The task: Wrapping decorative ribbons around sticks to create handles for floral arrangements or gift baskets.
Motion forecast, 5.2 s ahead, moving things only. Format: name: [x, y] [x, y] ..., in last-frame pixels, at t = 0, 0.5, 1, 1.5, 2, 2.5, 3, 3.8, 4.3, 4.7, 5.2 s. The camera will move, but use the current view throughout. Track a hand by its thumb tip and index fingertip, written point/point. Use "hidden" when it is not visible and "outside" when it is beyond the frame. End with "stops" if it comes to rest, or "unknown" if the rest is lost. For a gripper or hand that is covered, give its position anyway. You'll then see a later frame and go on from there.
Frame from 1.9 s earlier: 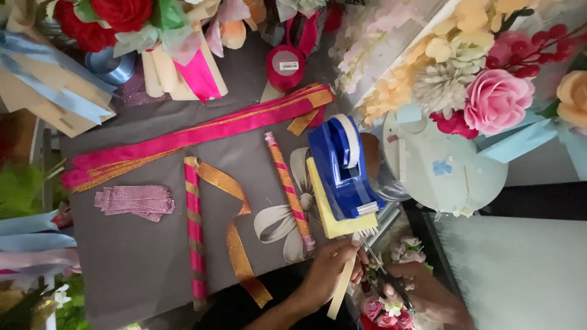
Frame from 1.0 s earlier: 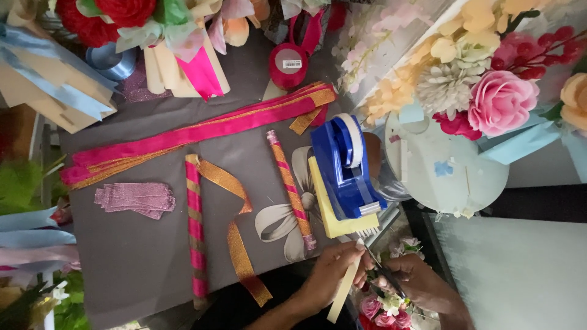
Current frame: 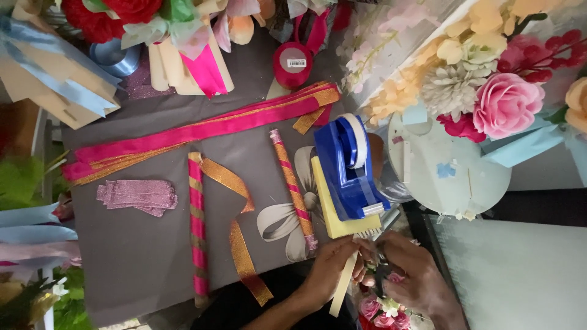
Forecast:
black-handled scissors: [379, 267] [370, 253] [385, 277] [383, 274] [383, 273] [393, 282] [395, 267] [384, 257] [381, 275] stops
left hand: [361, 244]/[372, 259] [360, 242]/[364, 262] [360, 242]/[368, 265] [360, 242]/[366, 265] [359, 241]/[364, 265] [356, 244]/[364, 263] [356, 242]/[364, 262] [355, 246]/[361, 268] stops
right hand: [372, 267]/[372, 265] [370, 267]/[384, 264] [380, 285]/[387, 298] [373, 281]/[389, 294] [372, 280]/[395, 290] [384, 276]/[400, 298] [373, 285]/[369, 248] [367, 277]/[372, 270] [373, 285]/[377, 296] [370, 281]/[390, 295] [369, 284]/[370, 293]

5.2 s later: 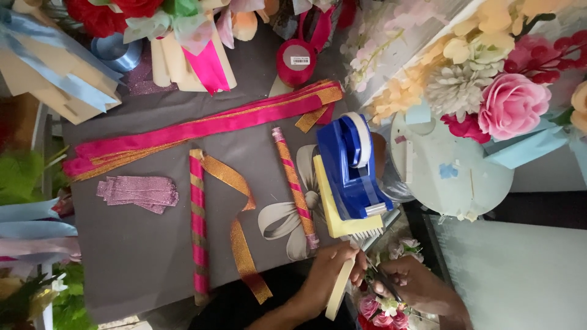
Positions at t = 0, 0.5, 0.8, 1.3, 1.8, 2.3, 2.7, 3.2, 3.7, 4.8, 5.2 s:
black-handled scissors: [382, 275] [397, 278] [398, 266] [367, 256] [379, 257] [382, 278] [377, 274] [378, 275] [394, 277] [362, 252] [381, 280]
left hand: [357, 248]/[364, 268] [356, 245]/[363, 264] [355, 244]/[362, 264] [353, 244]/[356, 266] [351, 248]/[358, 268] [352, 248]/[359, 267] [352, 246]/[360, 267] [353, 247]/[359, 269] [352, 243]/[359, 264] [349, 253]/[352, 276] [349, 249]/[350, 272]
right hand: [369, 284]/[370, 293] [382, 279]/[402, 300] [382, 279]/[373, 255] [366, 273]/[373, 262] [365, 269]/[365, 269] [372, 287]/[382, 296] [367, 283]/[378, 294] [369, 284]/[373, 293] [378, 286]/[383, 294] [366, 263]/[352, 239] [376, 289]/[366, 285]

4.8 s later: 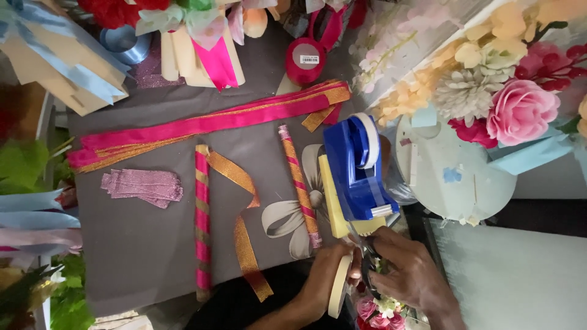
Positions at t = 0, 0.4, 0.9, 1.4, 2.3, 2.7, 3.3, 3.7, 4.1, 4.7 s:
black-handled scissors: [366, 254] [383, 282] [378, 278] [378, 278] [397, 281] [376, 266] [358, 250] [382, 268] [379, 279] [375, 274]
left hand: [353, 254]/[356, 277] [353, 250]/[353, 273] [353, 248]/[356, 271] [352, 248]/[357, 269] [352, 244]/[353, 268] [353, 246]/[354, 266] [347, 245]/[344, 265] stops
right hand: [370, 264]/[357, 241] [378, 291]/[368, 286] [368, 284]/[371, 297] [367, 284]/[384, 298] [382, 287]/[382, 295] [365, 269]/[356, 247] [360, 264]/[362, 253] [379, 258]/[376, 276] [369, 289]/[381, 304] [367, 283]/[391, 294]

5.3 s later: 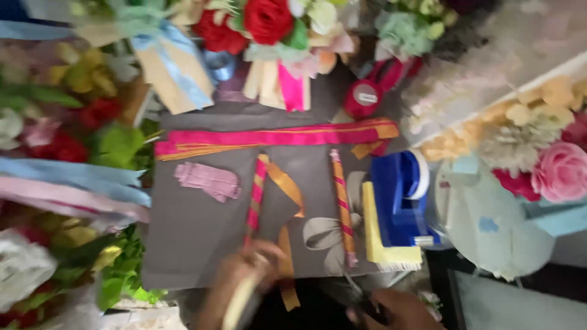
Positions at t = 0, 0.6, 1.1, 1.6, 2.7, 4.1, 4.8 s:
cream tape roll: [240, 295] [185, 244] [178, 249] stops
black-handled scissors: [364, 301] [309, 228] [300, 255] stops
stick wrapped in pink ribbon: [254, 209] [254, 209] [254, 209] [253, 217] [259, 253] [269, 255] [259, 251]
gold glitter ribbon strip: [292, 220] [292, 220] [292, 220] [292, 220] [304, 211] [310, 217] [312, 226]
left hand: [263, 265]/[274, 264] [195, 216]/[179, 201] [264, 193]/[240, 192] [256, 187]/[256, 189] [266, 213]/[285, 217] [274, 201]/[277, 250] [260, 195]/[260, 250]
right hand: [353, 314]/[366, 311] [304, 237]/[325, 244] unknown

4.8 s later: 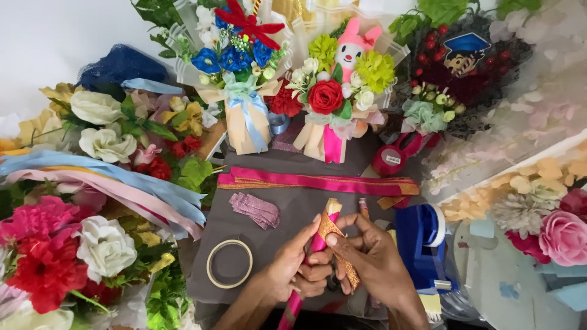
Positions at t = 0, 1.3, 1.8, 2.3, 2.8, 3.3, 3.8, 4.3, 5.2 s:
stick wrapped in pink ribbon: [309, 264] [315, 258] [322, 261] [321, 260] [316, 258] [325, 256] [319, 250] [321, 254] [320, 242]
left hand: [315, 218]/[311, 262] [317, 213]/[314, 259] [325, 217]/[330, 266] [326, 220]/[323, 262] [318, 216]/[315, 261] [327, 218]/[331, 265] [320, 214]/[318, 256] [322, 219]/[317, 262] [319, 209]/[320, 250]
right hand: [328, 239]/[331, 233] [332, 234]/[336, 247] [336, 235]/[331, 242] [336, 235]/[332, 238] [331, 237]/[341, 249] [338, 231]/[335, 236] [336, 232]/[342, 247] [334, 238]/[327, 222] [333, 234]/[335, 249]

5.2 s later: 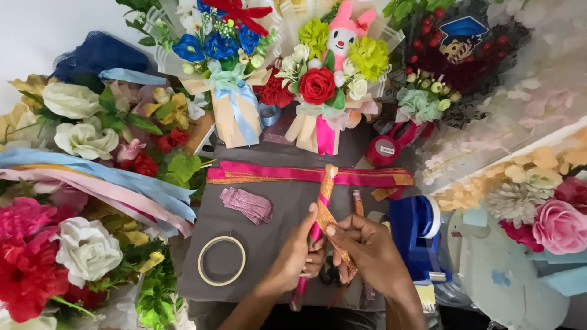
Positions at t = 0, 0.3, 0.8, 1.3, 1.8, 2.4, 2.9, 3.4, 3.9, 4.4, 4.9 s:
stick wrapped in pink ribbon: [314, 238] [313, 240] [316, 246] [326, 229] [319, 231] [328, 229] [321, 224] [323, 228] [329, 220] [320, 215] [325, 220]
left hand: [313, 204]/[314, 246] [309, 204]/[310, 248] [315, 212]/[310, 257] [322, 210]/[320, 252] [314, 208]/[310, 253] [323, 210]/[325, 254] [316, 203]/[314, 246] [318, 209]/[313, 252] [324, 207]/[324, 248] [313, 202]/[313, 242] [317, 209]/[312, 250]
right hand: [327, 230]/[329, 245] [323, 227]/[329, 241] [327, 234]/[318, 233] [329, 221]/[325, 229] [327, 227]/[334, 235] [331, 224]/[329, 232] [329, 227]/[333, 241] [329, 230]/[323, 212] [330, 223]/[325, 229] [326, 226]/[330, 238] [329, 231]/[319, 234]

